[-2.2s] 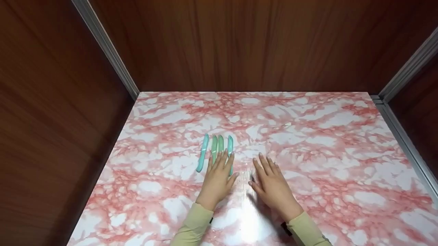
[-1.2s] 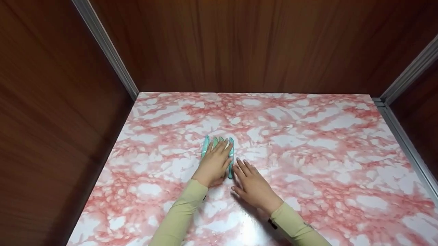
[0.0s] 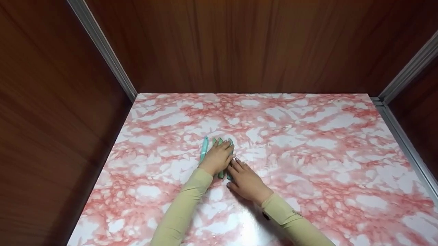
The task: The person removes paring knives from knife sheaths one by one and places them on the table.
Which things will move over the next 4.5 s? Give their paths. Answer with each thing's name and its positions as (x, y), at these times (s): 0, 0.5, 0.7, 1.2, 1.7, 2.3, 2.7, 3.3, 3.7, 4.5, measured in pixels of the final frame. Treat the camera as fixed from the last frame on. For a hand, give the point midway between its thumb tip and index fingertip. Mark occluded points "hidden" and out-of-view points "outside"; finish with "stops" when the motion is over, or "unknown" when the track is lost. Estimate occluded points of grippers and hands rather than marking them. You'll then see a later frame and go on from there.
teal paring knife with white blade: (231, 161) (231, 161) (231, 161) (231, 161) (231, 159) (234, 158) (238, 160) (246, 162) (253, 167) (259, 174)
teal knife sheath: (231, 145) (231, 145) (231, 145) (231, 145) (231, 146) (233, 146) (237, 147) (243, 150) (246, 158) (253, 171)
right hand: (231, 172) (230, 172) (230, 171) (229, 169) (230, 169) (233, 169) (237, 169) (246, 175) (257, 182) (275, 186)

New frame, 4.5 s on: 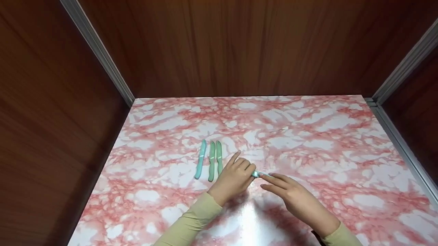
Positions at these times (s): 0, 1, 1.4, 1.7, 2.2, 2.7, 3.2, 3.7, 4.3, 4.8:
teal paring knife with white blade: (257, 175) (263, 178) (263, 179) (263, 178) (264, 179) stops
teal knife sheath: (251, 172) (258, 179) (258, 180) stops
left hand: (256, 170) (262, 178) (264, 177) stops
right hand: (274, 186) (274, 177) (271, 176) (273, 175) (273, 176) stops

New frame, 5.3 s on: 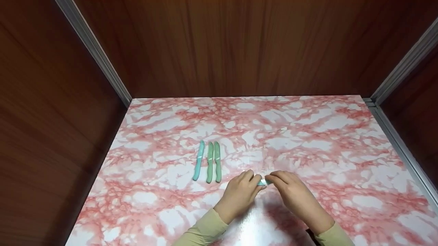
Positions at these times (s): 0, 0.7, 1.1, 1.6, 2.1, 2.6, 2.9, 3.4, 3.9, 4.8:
teal paring knife with white blade: (266, 181) (267, 181) (267, 181) (268, 181) (269, 181) (270, 181) (271, 181) (272, 181) stops

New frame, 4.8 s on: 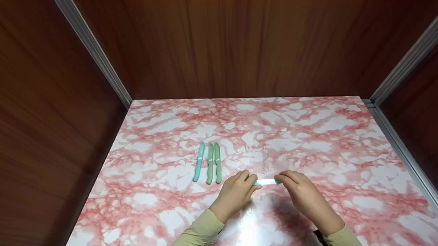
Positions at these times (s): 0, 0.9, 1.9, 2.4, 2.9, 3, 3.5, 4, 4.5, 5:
teal paring knife with white blade: (275, 181) (284, 180) (285, 179) (283, 180) (279, 182) (279, 182) (279, 178) (276, 178) (268, 178) (260, 175)
teal knife sheath: (255, 183) (250, 180) (250, 178) (250, 178) (248, 180) (249, 180) (249, 180) (251, 178) (244, 174) (242, 167)
left hand: (261, 182) (255, 179) (254, 175) (255, 176) (255, 179) (256, 179) (255, 173) (255, 173) (248, 168) (245, 161)
right hand: (282, 180) (291, 178) (291, 179) (287, 180) (283, 183) (283, 183) (280, 178) (276, 174) (269, 173) (262, 169)

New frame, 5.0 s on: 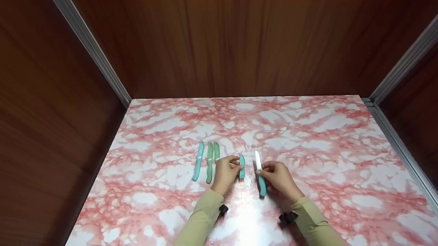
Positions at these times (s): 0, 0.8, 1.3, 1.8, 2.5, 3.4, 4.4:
teal paring knife with white blade: (260, 174) (251, 166) (249, 164) stops
right hand: (262, 168) (254, 161) stops

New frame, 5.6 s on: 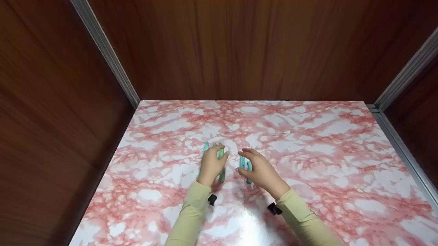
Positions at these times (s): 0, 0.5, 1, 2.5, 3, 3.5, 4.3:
left hand: (231, 147) (221, 147) (219, 147) (229, 151) (225, 154) (225, 156) (229, 152)
right hand: (241, 158) (233, 165) (228, 172) (220, 176) (221, 173) (221, 173) (226, 168)

